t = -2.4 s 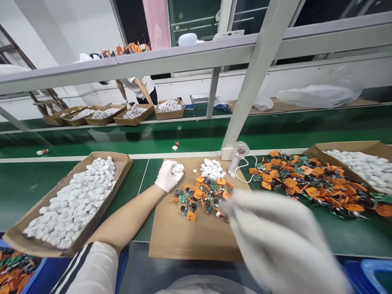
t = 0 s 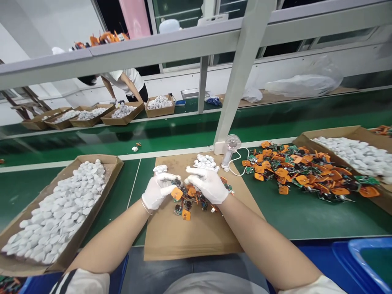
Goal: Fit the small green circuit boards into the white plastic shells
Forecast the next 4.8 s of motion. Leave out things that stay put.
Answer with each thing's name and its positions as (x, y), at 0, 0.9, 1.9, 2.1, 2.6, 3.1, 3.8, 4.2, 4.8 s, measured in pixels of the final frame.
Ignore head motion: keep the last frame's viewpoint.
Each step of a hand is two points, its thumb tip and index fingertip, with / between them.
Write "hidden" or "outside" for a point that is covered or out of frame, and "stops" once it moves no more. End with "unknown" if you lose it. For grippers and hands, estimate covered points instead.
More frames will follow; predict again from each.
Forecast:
green circuit board with orange tab: (178, 192) (179, 189) (178, 191) (178, 193) (177, 198) (172, 197) (177, 195) (178, 196) (178, 203)
white plastic shell: hidden (185, 187) (184, 189) (183, 191) (178, 189) (178, 193) (173, 195) (173, 197) hidden
left hand: (178, 185)/(175, 180) (177, 189)/(178, 185) (181, 191)/(180, 185) (181, 193)/(179, 187) (182, 197)/(177, 192) (187, 203)/(180, 184) (183, 199)/(178, 182) (184, 199)/(179, 186) (187, 210)/(184, 188)
right hand: (188, 176)/(185, 176) (184, 182)/(182, 176) (181, 191)/(182, 186) (180, 193)/(185, 191) (178, 197)/(181, 188) (175, 197)/(182, 198) (179, 194)/(175, 194) (179, 197)/(176, 196) (180, 201)/(178, 196)

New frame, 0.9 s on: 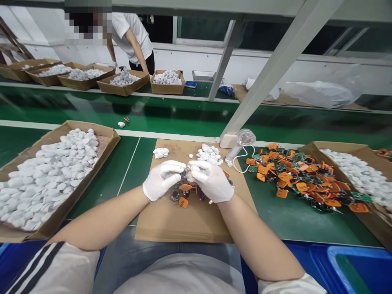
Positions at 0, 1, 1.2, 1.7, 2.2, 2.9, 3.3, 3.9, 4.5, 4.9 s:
green circuit board with orange tab: (183, 176) (182, 178) (181, 180) (181, 186) (176, 184) (182, 183) (182, 184) (182, 191) (184, 191) (187, 190)
white plastic shell: (190, 176) (188, 177) (188, 179) (184, 177) (183, 180) (177, 182) (177, 184) hidden hidden hidden
left hand: (181, 176)/(182, 172) (184, 179)/(184, 172) (184, 181)/(184, 175) (186, 185)/(183, 180) (190, 193)/(188, 172) (187, 187)/(185, 169) (188, 188)/(186, 173) (189, 199)/(191, 177) (184, 192)/(188, 187) (188, 193)/(187, 191)
right hand: (190, 170)/(187, 164) (185, 179)/(186, 174) (185, 181)/(190, 179) (185, 185)/(186, 175) (180, 185)/(186, 187) (184, 183)/(179, 181) (183, 185)/(180, 183) (184, 190)/(183, 184) (178, 198)/(180, 196) (178, 202)/(176, 198)

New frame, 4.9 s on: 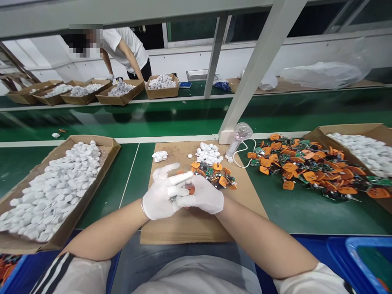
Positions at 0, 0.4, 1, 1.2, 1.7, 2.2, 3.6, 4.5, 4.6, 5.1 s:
green circuit board with orange tab: (186, 191) (185, 191) hidden hidden hidden (192, 194) (178, 199) (177, 195) (180, 204) (174, 212)
white plastic shell: hidden (180, 193) (181, 203) (178, 196) (179, 195) hidden (177, 200) (180, 195) (180, 194) (178, 198)
left hand: (187, 193)/(186, 192) (186, 194)/(179, 186) (185, 199)/(191, 190) (182, 208)/(185, 177) (183, 197)/(185, 184) (179, 187)/(183, 181) (183, 198)/(181, 197) (186, 197)/(182, 187) (186, 195)/(183, 185) (191, 202)/(186, 186)
right hand: (177, 204)/(175, 200) (178, 190)/(180, 191) (185, 201)/(189, 195) (184, 196)/(193, 191) (179, 192)/(190, 191) (179, 189)/(188, 192) (178, 211)/(181, 201) (177, 200)/(183, 196) (182, 190)/(183, 189) (185, 194)/(187, 191)

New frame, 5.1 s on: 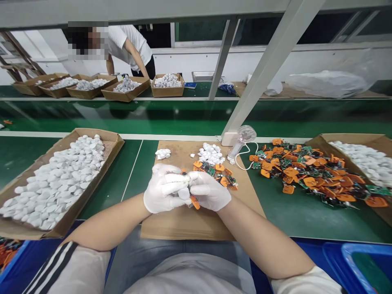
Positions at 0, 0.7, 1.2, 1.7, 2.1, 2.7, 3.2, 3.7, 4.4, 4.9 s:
handful of white plastic shells: (163, 154) (163, 154) (167, 153) (175, 161) (181, 173) (185, 173) (167, 153) (165, 152) hidden hidden
green circuit board with orange tab: (192, 198) (177, 120) (73, 115) stops
white plastic shell: (184, 193) (170, 120) (65, 115) stops
green circuit board with orange tab: hidden hidden hidden hidden hidden hidden (181, 174) (178, 169) (200, 124) (213, 150)
left hand: (194, 198)/(189, 183) (171, 122)/(168, 123) (170, 151)/(166, 145) (178, 165)/(179, 157) (185, 170)/(187, 169) (184, 173)/(186, 174) (172, 154)/(170, 146) (183, 176)/(184, 169) (188, 104)/(177, 103) (210, 163)/(214, 134)
right hand: (189, 190)/(191, 188) (187, 164)/(190, 160) (202, 156)/(197, 159) (196, 168)/(190, 164) (185, 174)/(185, 171) (190, 173)/(189, 164) (198, 157)/(200, 151) (203, 150)/(206, 147) (218, 151)/(221, 118) (209, 155)/(198, 147)

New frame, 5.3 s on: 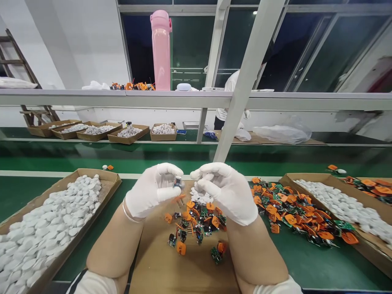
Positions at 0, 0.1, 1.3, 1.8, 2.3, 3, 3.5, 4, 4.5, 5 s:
green circuit board with orange tab: (179, 184) (179, 188) (175, 192) (174, 189) (176, 191) (178, 192) (175, 190) (177, 192) (179, 201) (182, 203)
white plastic shell: (207, 177) (207, 176) (209, 180) (193, 186) (198, 189) (195, 183) (190, 190) (194, 189) (192, 199) (191, 200)
left hand: (184, 191)/(182, 176) (186, 196)/(182, 181) (184, 197)/(184, 179) (183, 193)/(183, 174) (185, 195)/(185, 180) (184, 194)/(186, 180) (180, 191)/(183, 176) (182, 193)/(184, 179) (190, 202)/(190, 188) (198, 207)/(197, 198)
right hand: (198, 180)/(199, 169) (197, 183)/(198, 167) (197, 186)/(199, 175) (196, 182)/(194, 173) (198, 195)/(197, 182) (189, 193)/(190, 176) (192, 190)/(193, 177) (192, 194)/(192, 184) (193, 207)/(190, 183) (191, 205)/(189, 181)

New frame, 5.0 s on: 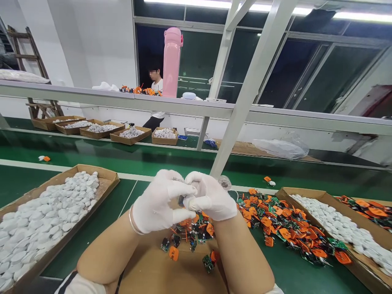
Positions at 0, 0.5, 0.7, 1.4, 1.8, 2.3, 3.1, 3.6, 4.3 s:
green circuit board with orange tab: (182, 201) (177, 198) (178, 194) (177, 198) (179, 198) (179, 199) (196, 202) stops
white plastic shell: (189, 202) (185, 197) (186, 194) (186, 198) (187, 196) (187, 198) (186, 202) hidden hidden
left hand: (195, 210)/(195, 201) (186, 191)/(190, 187) (184, 192)/(189, 185) (185, 195)/(185, 191) (190, 195)/(188, 189) (188, 195)/(190, 187) (181, 207)/(194, 186) (191, 200)/(187, 203) (192, 196)/(184, 200)
right hand: (189, 206)/(189, 184) (182, 198)/(183, 182) (184, 196)/(184, 181) (184, 198)/(180, 183) (179, 198)/(180, 187) (188, 199)/(180, 183) (180, 211)/(179, 206) (175, 218)/(175, 201) (179, 214)/(176, 201)

